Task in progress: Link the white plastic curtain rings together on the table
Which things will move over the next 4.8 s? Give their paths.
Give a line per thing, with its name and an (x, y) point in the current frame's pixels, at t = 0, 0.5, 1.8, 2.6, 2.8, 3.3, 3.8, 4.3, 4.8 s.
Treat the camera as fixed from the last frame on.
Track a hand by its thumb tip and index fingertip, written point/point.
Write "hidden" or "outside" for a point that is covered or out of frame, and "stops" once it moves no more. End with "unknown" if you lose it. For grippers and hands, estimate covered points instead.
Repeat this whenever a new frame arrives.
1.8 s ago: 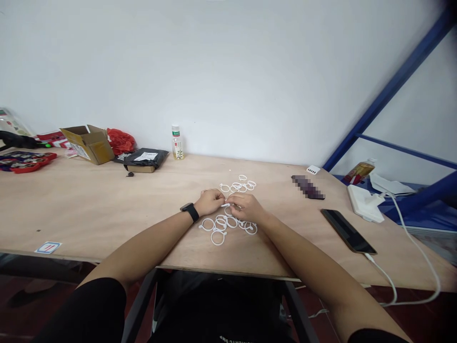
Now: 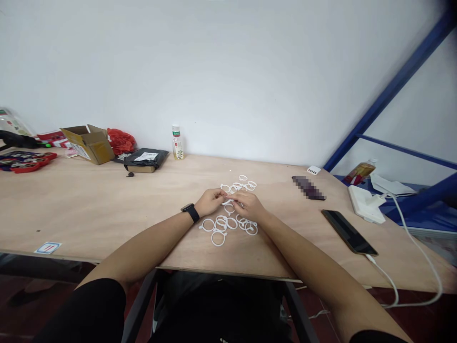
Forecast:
white plastic curtain ring: (229, 208) (229, 208) (229, 207) (230, 200) (230, 201) (234, 202) (235, 197) (234, 201) (234, 201)
left hand: (226, 196)/(228, 199) (226, 196)/(227, 199) (225, 212)/(228, 208) (229, 196)/(228, 198) (229, 196)/(228, 199) (231, 201)/(230, 203) (229, 198)/(230, 197) (231, 204)/(231, 202) (232, 208)/(232, 206)
right hand: (234, 201)/(225, 198) (233, 200)/(225, 197) (239, 198)/(230, 196) (237, 200)/(229, 197) (236, 201)/(229, 198) (239, 200)/(232, 202) (240, 192)/(234, 185) (248, 200)/(245, 200) (243, 205)/(240, 203)

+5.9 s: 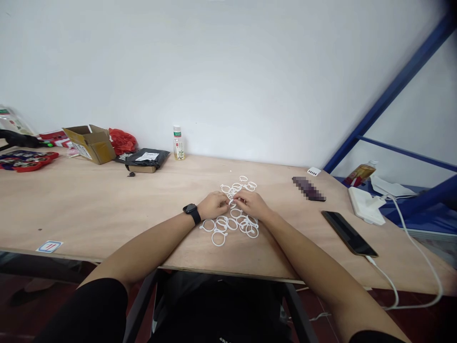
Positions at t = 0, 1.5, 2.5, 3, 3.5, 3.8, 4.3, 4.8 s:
white plastic curtain ring: (236, 212) (236, 212) (235, 212) (232, 203) stops
left hand: (229, 206)/(231, 207) (231, 201)/(231, 204) (229, 200)/(229, 199) (231, 202)/(231, 204) (229, 199)/(229, 200) (229, 198)/(228, 200) (231, 203)/(230, 204) (225, 196)/(226, 195)
right hand: (235, 200)/(232, 200) (238, 199)/(230, 197) (236, 208)/(235, 208) (234, 200)/(230, 197) (237, 199)/(230, 196) (238, 199)/(231, 199) (241, 200)/(235, 203) (251, 205)/(242, 203)

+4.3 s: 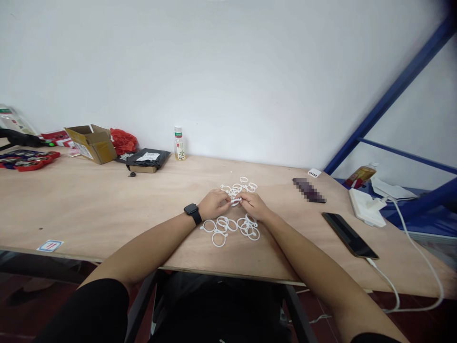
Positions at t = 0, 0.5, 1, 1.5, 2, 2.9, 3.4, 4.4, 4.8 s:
white plastic curtain ring: hidden hidden (253, 211) (249, 205) (237, 202) (232, 198) stops
left hand: (231, 204)/(231, 205) (225, 196)/(226, 195) (228, 200)/(229, 199) (230, 204)/(232, 201) (231, 205)/(234, 200) (229, 197)/(234, 194) (226, 198)/(233, 197) (226, 198)/(234, 190) (229, 200)/(233, 196)
right hand: (242, 201)/(235, 204) (251, 206)/(243, 203) (256, 211)/(249, 210) (251, 204)/(248, 203) (240, 198)/(237, 195) (236, 201)/(234, 200) (235, 203)/(234, 202) (235, 201)/(233, 201) (239, 203)/(237, 200)

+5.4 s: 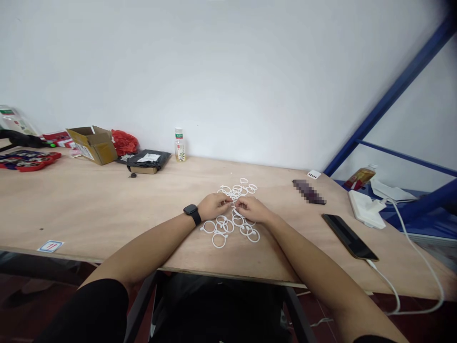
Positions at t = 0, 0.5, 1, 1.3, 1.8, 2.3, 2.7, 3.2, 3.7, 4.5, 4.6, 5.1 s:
white plastic curtain ring: (236, 209) (235, 209) (235, 205) (234, 202) (233, 199) (234, 202) (234, 200) (239, 205) (244, 193) hidden hidden hidden
white plastic curtain ring: hidden hidden hidden hidden hidden hidden hidden hidden (230, 217) (231, 209) (232, 208) (233, 206)
left hand: (230, 205)/(233, 203) (231, 208)/(236, 203) (234, 209)/(238, 199) (233, 208)/(235, 197) (230, 199)/(232, 192) (232, 199)/(229, 206) (232, 200)/(229, 206) (233, 207)/(232, 206) (235, 226)/(235, 216) (230, 208)/(230, 210) stops
right hand: (238, 209)/(237, 210) (237, 203)/(236, 204) (238, 201)/(236, 201) (238, 199)/(235, 195) (234, 204)/(233, 201) (238, 200)/(233, 200) (240, 201)/(234, 201) (244, 202)/(238, 204) (245, 192)/(245, 185) (234, 210)/(231, 208) (235, 209)/(231, 208) (238, 208)/(232, 208)

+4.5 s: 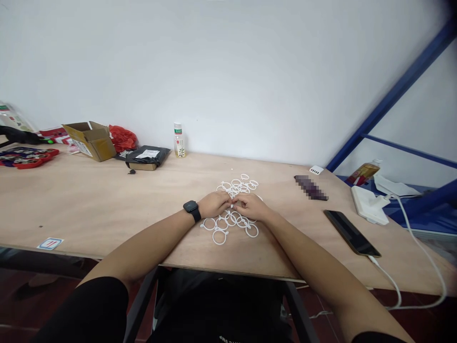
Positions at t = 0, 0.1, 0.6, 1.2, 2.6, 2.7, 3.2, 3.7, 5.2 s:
white plastic curtain ring: hidden hidden hidden hidden (228, 213) (229, 211) (230, 197) stops
left hand: (231, 205)/(230, 207) (231, 203)/(231, 205) (233, 204)/(233, 205) (235, 204)/(234, 205) (228, 209)/(229, 210) (229, 206)/(229, 207) (232, 198)/(232, 195) (227, 202)/(234, 199) (225, 201)/(236, 193)
right hand: (235, 206)/(231, 205) (235, 206)/(232, 204) (239, 205)/(233, 205) (242, 204)/(234, 205) (242, 192)/(238, 190) (241, 194)/(236, 191) (236, 201)/(232, 194) (235, 200)/(232, 200) (235, 200)/(233, 201)

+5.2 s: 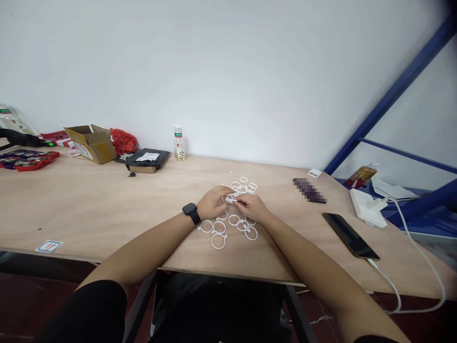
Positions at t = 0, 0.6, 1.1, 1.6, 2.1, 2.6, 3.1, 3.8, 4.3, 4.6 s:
white plastic curtain ring: (231, 199) (244, 191) hidden hidden hidden hidden hidden hidden hidden hidden
white plastic curtain ring: (221, 215) (224, 215) (224, 211) (224, 211) (226, 206) stops
left hand: (225, 203)/(235, 195) (226, 215)/(230, 212) (224, 212)/(231, 208) (227, 205)/(228, 207) (226, 198)/(229, 200) (226, 199)/(229, 201) (229, 199)/(231, 202) stops
right hand: (235, 202)/(233, 203) (246, 193)/(243, 182) (242, 194)/(237, 193) (239, 196)/(235, 196) (232, 207)/(227, 203) (231, 211)/(227, 209) (234, 212)/(229, 212) (235, 212)/(230, 211) (238, 211)/(234, 212) (235, 212)/(231, 212)

